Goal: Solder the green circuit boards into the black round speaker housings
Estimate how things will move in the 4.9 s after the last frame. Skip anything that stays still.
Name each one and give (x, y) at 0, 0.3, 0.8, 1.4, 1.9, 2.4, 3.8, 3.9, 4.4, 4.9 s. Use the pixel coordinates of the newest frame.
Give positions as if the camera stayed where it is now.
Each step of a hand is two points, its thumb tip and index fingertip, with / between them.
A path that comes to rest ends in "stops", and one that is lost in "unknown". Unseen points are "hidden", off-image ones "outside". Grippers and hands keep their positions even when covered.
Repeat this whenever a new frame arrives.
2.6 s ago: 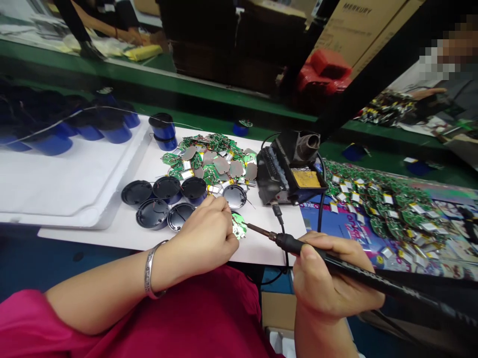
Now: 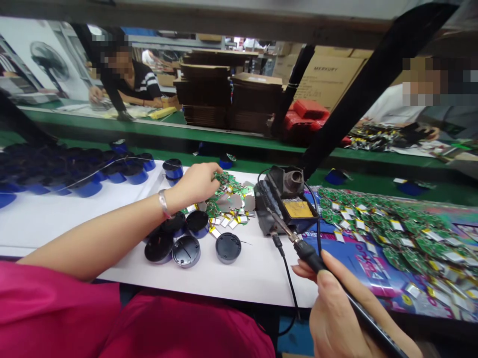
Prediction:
black soldering iron: (329, 278) (313, 269) (286, 263) (303, 265) (281, 263) (250, 268) (263, 279) (263, 279) (265, 274) (265, 270)
green circuit board: (220, 179) (225, 203) (239, 238) (266, 225) (252, 231) (235, 238) (235, 248) stops
left hand: (215, 184)/(222, 180) (217, 201)/(223, 191) (242, 234)/(241, 220) (225, 257)/(244, 229) (230, 262)/(230, 221) (221, 246)/(224, 228) (234, 252)/(238, 257) (234, 252)/(236, 256) (232, 247)/(236, 253) (232, 247)/(236, 253)
right hand: (319, 279)/(330, 259) (303, 268)/(314, 249) (260, 252)/(258, 239) (272, 245)/(278, 231) (256, 253)/(258, 242) (239, 262)/(234, 251) (244, 259)/(245, 253) (244, 258)/(245, 252) (246, 255)/(247, 246) (243, 252)/(245, 243)

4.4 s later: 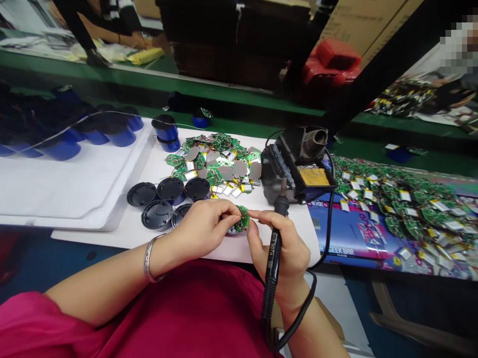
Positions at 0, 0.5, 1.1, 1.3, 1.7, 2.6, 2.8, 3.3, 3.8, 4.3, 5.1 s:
black soldering iron: (276, 244) (275, 240) (276, 239) (276, 237) (278, 239) (263, 250) (268, 252) (273, 255) (312, 262) (310, 300) (302, 292)
left hand: (237, 216)/(241, 221) (237, 216)/(241, 222) (237, 218)/(241, 223) (237, 218)/(242, 223) (239, 218)/(242, 222) (235, 228)/(237, 235) (235, 229)/(236, 236) (236, 226)/(238, 232) (231, 230)/(232, 237) stops
right hand: (254, 224)/(256, 215) (250, 221)/(254, 213) (250, 221)/(255, 214) (249, 221)/(256, 213) (250, 222)/(256, 214) (248, 238)/(247, 229) (250, 240)/(249, 232) (249, 238)/(252, 232) (314, 275)/(299, 232) (295, 286)/(295, 285) (282, 268)/(283, 292)

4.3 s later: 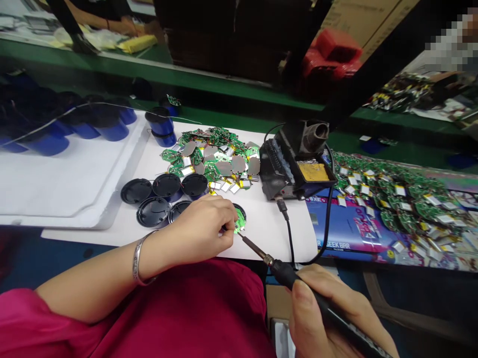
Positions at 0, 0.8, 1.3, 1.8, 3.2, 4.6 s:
black soldering iron: (310, 296) (303, 289) (284, 300) (299, 302) (260, 146) (307, 172)
right hand: (294, 282)/(295, 281) (282, 265)/(283, 289) (265, 275)/(269, 299) (282, 288)/(285, 315) (238, 131)/(238, 134) (283, 157)/(287, 159)

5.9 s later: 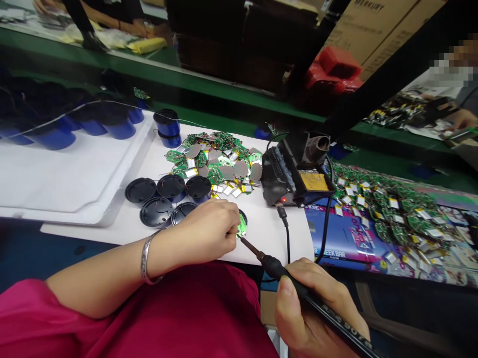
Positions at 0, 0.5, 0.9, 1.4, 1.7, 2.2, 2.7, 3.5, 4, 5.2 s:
black soldering iron: (302, 293) (311, 283) (283, 260) (264, 260) (265, 260) (267, 263) (320, 250) (313, 249) (311, 243) (312, 255)
right hand: (283, 277)/(290, 278) (294, 272)/(304, 261) (264, 249)/(259, 235) (253, 251)/(247, 232) (252, 249)/(246, 232) (253, 250)/(249, 233) (350, 264)/(318, 227) (290, 231)/(296, 239) (280, 228)/(291, 236) (280, 239)/(291, 247)

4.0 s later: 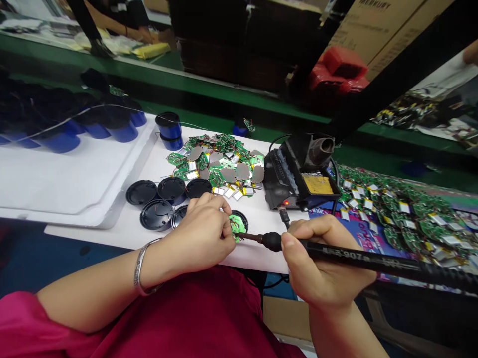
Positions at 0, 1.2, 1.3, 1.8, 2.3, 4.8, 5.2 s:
black soldering iron: (314, 251) (315, 264) (319, 264) (303, 254) (294, 266) hidden (338, 263)
green circuit board: (237, 227) (237, 227) (237, 227) (238, 228) (241, 229) (184, 87) (184, 87)
black round speaker housing: (238, 223) (238, 223) (238, 223) (238, 224) (240, 225) (182, 99) (182, 99)
left hand: (227, 232)/(227, 244) (227, 232)/(225, 244) (226, 233)/(225, 244) (227, 232)/(225, 243) (232, 232)/(226, 240) (233, 176)/(232, 173) (227, 179)/(232, 174)
right hand: (281, 234)/(293, 242) (281, 245)/(292, 254) (290, 245)/(300, 253) (276, 240)/(284, 221) (268, 246)/(271, 234) unknown

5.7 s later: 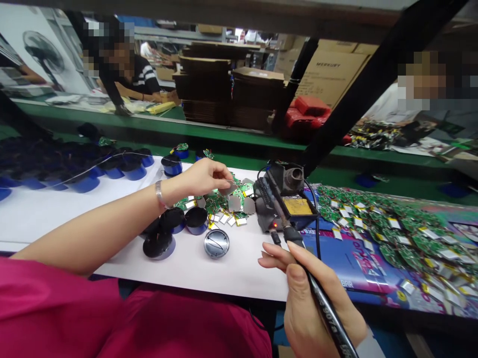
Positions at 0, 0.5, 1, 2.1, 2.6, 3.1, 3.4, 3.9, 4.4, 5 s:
black soldering iron: (308, 271) (281, 265) (276, 263) (262, 268) (257, 273) (240, 278) (250, 271) (256, 272) stops
green circuit board: (227, 186) (224, 223) (222, 234) (235, 234) (228, 243) (221, 249) (222, 244) (223, 242) stops
black round speaker housing: (217, 244) (217, 244) (217, 244) (222, 252) (218, 246) stops
left hand: (229, 187)/(230, 185) (224, 219)/(216, 216) (230, 239)/(222, 233) (229, 262)/(218, 250) (221, 258)/(222, 262) (218, 250)/(223, 249) (224, 247)/(229, 250) (227, 251)/(226, 256) stops
right hand: (290, 264)/(289, 245) (255, 253)/(259, 236) (243, 253)/(253, 231) (243, 247)/(246, 238) (239, 255)/(241, 244) (227, 260)/(226, 253) (230, 256)/(232, 247) (238, 259)/(235, 250) (241, 259)/(239, 251) (238, 255)/(237, 245)

